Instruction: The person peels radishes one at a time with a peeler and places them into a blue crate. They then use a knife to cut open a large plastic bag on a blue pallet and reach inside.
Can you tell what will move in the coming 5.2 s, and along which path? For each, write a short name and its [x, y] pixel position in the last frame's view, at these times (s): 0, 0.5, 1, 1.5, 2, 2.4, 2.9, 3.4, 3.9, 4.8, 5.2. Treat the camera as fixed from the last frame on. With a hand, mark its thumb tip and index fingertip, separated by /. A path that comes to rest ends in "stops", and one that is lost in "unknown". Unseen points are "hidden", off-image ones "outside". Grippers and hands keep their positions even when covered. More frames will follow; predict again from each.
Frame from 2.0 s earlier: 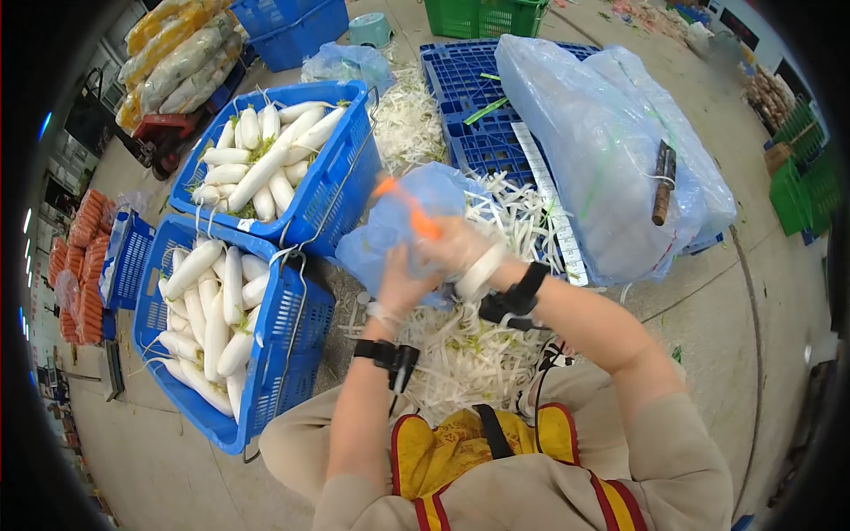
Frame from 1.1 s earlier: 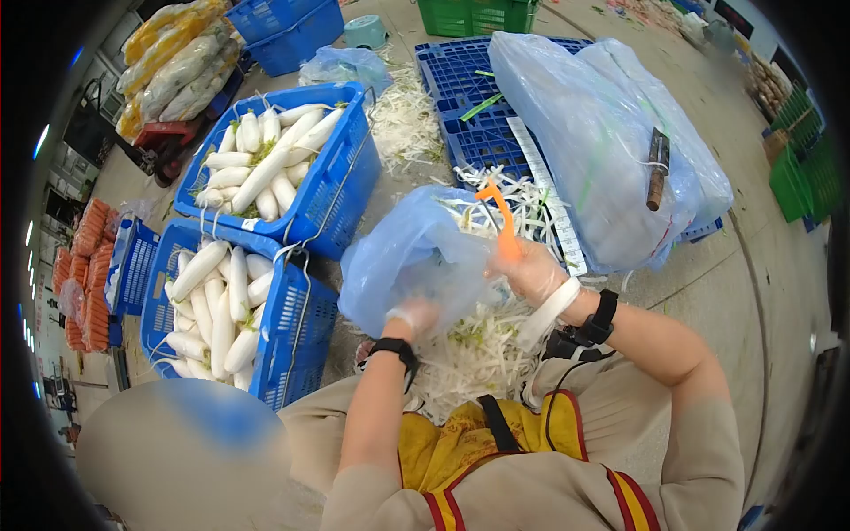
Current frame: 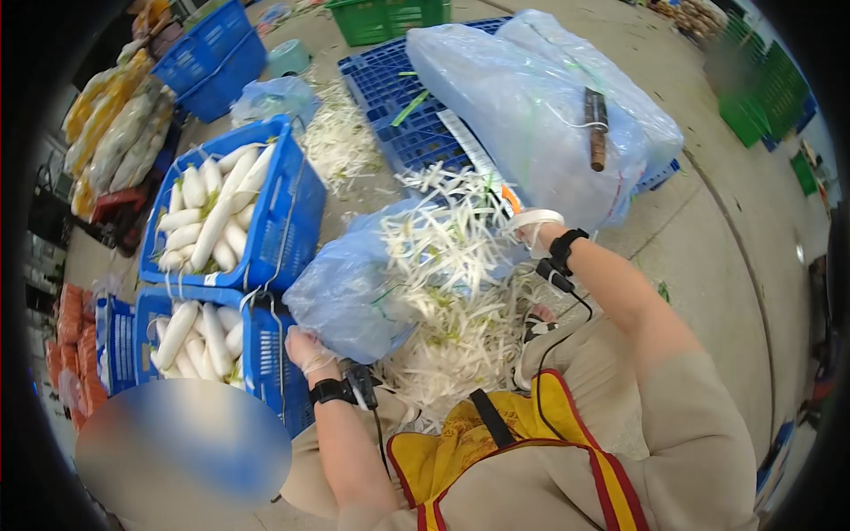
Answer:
orange peeler: [510, 199] [491, 218] [472, 236] [475, 237] [471, 247] [468, 251] [461, 254] [468, 269] [450, 249] [471, 138] [400, 205]
small blue plastic bag: [365, 283] [359, 280] [361, 282] [363, 283] [353, 274] [352, 276] [358, 268] [365, 267] [338, 315] stops
white radish: hidden hidden hidden hidden hidden hidden hidden hidden [393, 312] [430, 200] [390, 283]
left hand: [297, 327]/[303, 333] [341, 298]/[334, 292] [397, 337]/[382, 338] [395, 339]/[382, 336] [394, 317]/[358, 304] [374, 304]/[368, 301] [387, 286]/[386, 288] [401, 281]/[393, 280] [379, 315]/[393, 311] [356, 345]/[336, 325] [426, 327]/[410, 294]
right hand: [509, 233]/[512, 237] [500, 250]/[511, 248] [483, 261]/[491, 263] [491, 265]/[498, 263] [486, 267]/[490, 266] [478, 265]/[486, 270] [475, 270]/[483, 274] [480, 278]/[485, 280] [468, 266]/[476, 265] [416, 187]/[437, 170] [382, 272]/[370, 234]

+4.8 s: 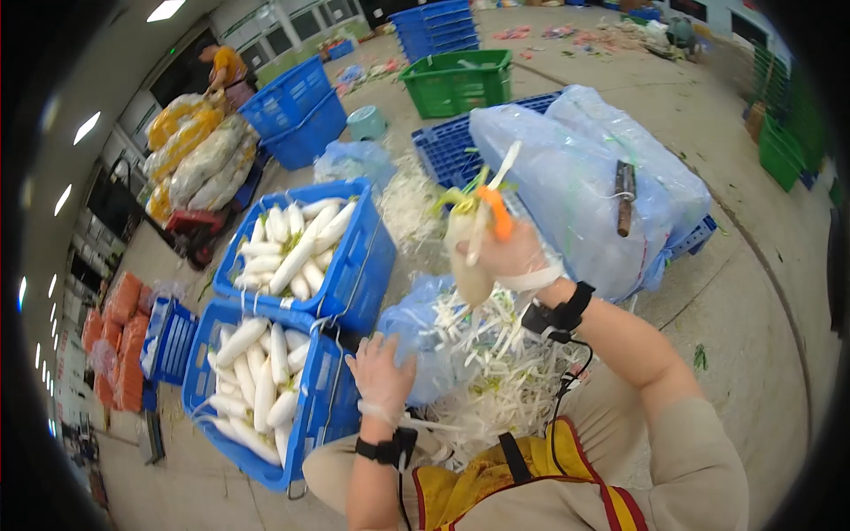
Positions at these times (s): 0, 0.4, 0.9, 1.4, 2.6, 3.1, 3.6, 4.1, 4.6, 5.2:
orange peeler: [497, 211] [451, 257] [482, 187] [445, 235] [501, 166] [442, 291] [465, 263] [567, 200] [434, 277] [423, 285]
white radish: [469, 252] [439, 313] [435, 325] [390, 315] [395, 326] [422, 330] [440, 302] [527, 223] [407, 345] [419, 366]
left hand: [406, 363]/[393, 346] [460, 347]/[453, 323] [454, 360]/[446, 333] [415, 339]/[389, 318] [405, 337]/[409, 314] [437, 340]/[428, 323] [445, 353]/[421, 324] [211, 407]/[153, 390] [396, 345]/[420, 336] [392, 343]/[423, 339]
right hand: [459, 242]/[475, 232] [433, 303]/[428, 278] [425, 216]/[424, 225] [441, 253]/[458, 245] [467, 180]/[460, 185] [432, 325]/[430, 325] [447, 295]/[444, 295] [549, 192]/[532, 197] [449, 298]/[447, 307] [449, 316]/[449, 307]

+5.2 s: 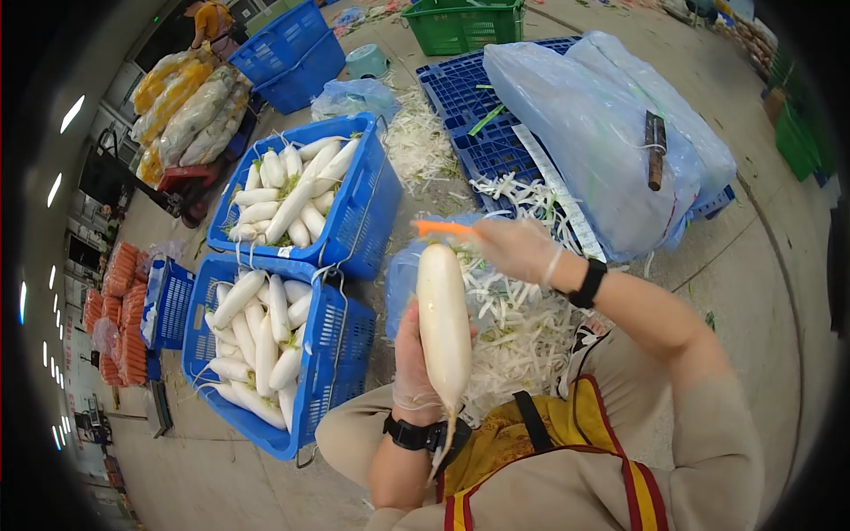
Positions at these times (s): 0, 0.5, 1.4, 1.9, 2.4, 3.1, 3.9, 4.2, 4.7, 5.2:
orange peeler: [445, 228] [447, 358] [437, 274] [447, 254] [448, 367] [451, 278] [460, 294] [454, 236] [458, 324] [462, 376]
white radish: [444, 325] [428, 314] [441, 324] [447, 326] [427, 317] [442, 321] [438, 323] [455, 324] [438, 328] [431, 324]
left hand: [411, 298]/[449, 293] [399, 293]/[437, 286] [401, 295]/[443, 286] [418, 289]/[459, 282] [397, 293]/[439, 285] [409, 288]/[449, 279] [399, 288]/[444, 278] [415, 290]/[460, 280] [403, 292]/[447, 287] [404, 295]/[447, 287]
right hand: [476, 265]/[475, 255] [479, 337]/[477, 330] [468, 288]/[467, 282] [479, 266]/[477, 256] [488, 352]/[478, 349] [490, 285]/[487, 283] [494, 302]/[488, 297] [480, 268]/[487, 265] [492, 319]/[489, 315] [489, 349]/[489, 340]

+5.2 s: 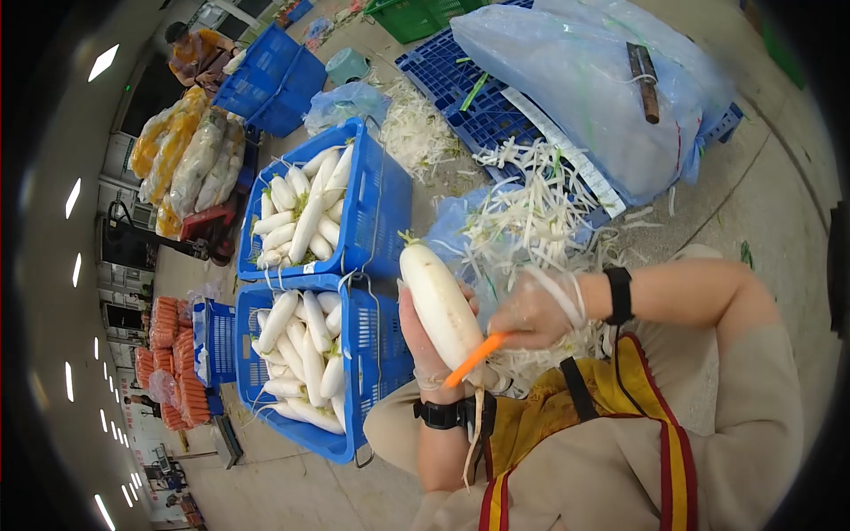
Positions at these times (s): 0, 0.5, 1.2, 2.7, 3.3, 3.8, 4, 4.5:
orange peeler: [475, 358] [445, 287] [475, 335] [496, 190] [654, 63] [523, 228] [541, 223] [544, 203]
white radish: [441, 311] [448, 314] [442, 314] [505, 331] [452, 274] [413, 282] [405, 276] [291, 328]
wooden-handled knife: [644, 81] [644, 81] [644, 81] [644, 81] [634, 69] [468, 258] [424, 215] [505, 230]
left hand: [409, 289]/[449, 272] [408, 287]/[450, 271] [414, 283]/[446, 266] [504, 337]/[519, 315] [460, 306]/[426, 258] [413, 308]/[385, 268] [404, 306]/[371, 267] [270, 336]/[285, 310]
right hand: [498, 327]/[498, 318] [481, 288]/[479, 282] [497, 308]/[492, 300] [520, 202]/[504, 179] [639, 88]/[641, 100] [535, 295]/[529, 285] [526, 309]/[507, 286] [547, 253]/[552, 256]

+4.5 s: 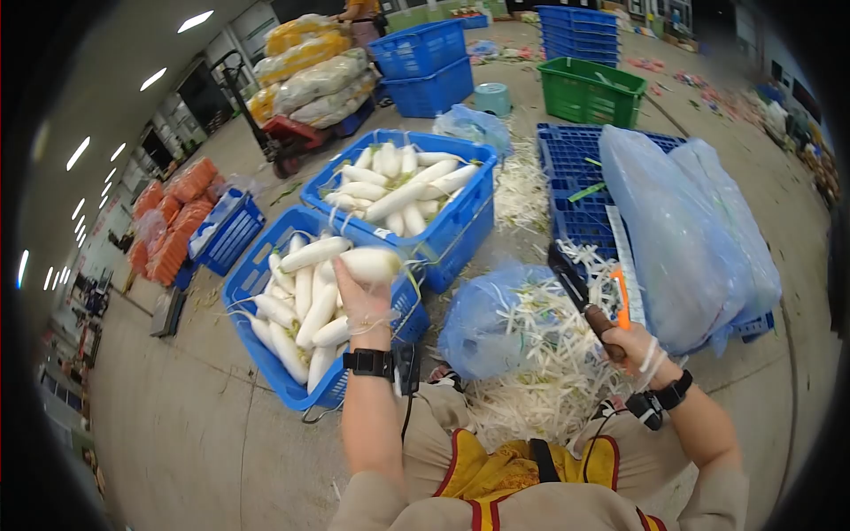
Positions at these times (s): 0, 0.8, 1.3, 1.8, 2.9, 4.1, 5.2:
orange peeler: [623, 300] [718, 256] [687, 230] [640, 237] [581, 263] [578, 331] [602, 292]
small blue plastic bag: [489, 323] [489, 323] [489, 323] [489, 323] [507, 302] [501, 331] [499, 271]
wooden-handled knife: [584, 303] [719, 245] [717, 253] stops
left hand: [349, 257]/[370, 248] [403, 265]/[408, 267] [408, 269]/[411, 272] [412, 263]/[415, 268] [456, 293]/[463, 292] [481, 337]/[454, 339] [480, 262]/[473, 253]
right hand: [606, 334]/[605, 339] [709, 268]/[715, 268] [683, 246]/[684, 242] [639, 253]/[640, 250] [573, 286]/[568, 283] [565, 342]/[571, 352] [598, 317]/[602, 322]

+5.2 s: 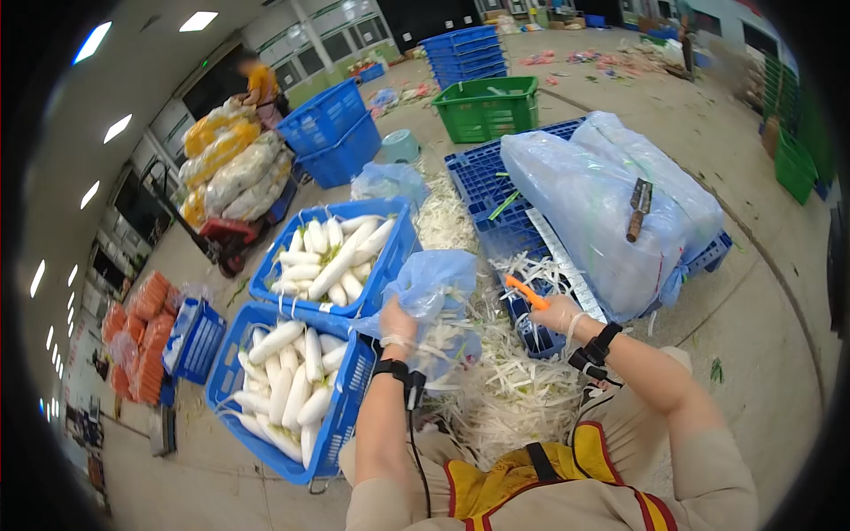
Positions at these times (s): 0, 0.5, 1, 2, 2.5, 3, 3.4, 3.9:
orange peeler: [527, 293] [503, 317] [464, 255] [442, 339] [445, 338] [445, 339] [443, 336] [416, 333]
small blue plastic bag: [432, 308] [462, 347] [447, 346] stops
long white label strip: [564, 263] [564, 263] [564, 263] [564, 263] [565, 266] [565, 269] [561, 266] [470, 332]
left hand: [410, 307]/[402, 300] [426, 316]/[409, 290] [448, 281]/[460, 274] [444, 330]/[456, 334] [449, 328]/[460, 332] [449, 330]/[460, 333] [449, 327]/[460, 331] [419, 322]/[432, 324]
right hand: [531, 316]/[539, 319] [510, 332]/[515, 332] [470, 286]/[467, 257] [597, 320]/[613, 311] [598, 322]/[604, 319] [593, 318]/[595, 318] [574, 304]/[575, 303] [462, 313]/[458, 310]

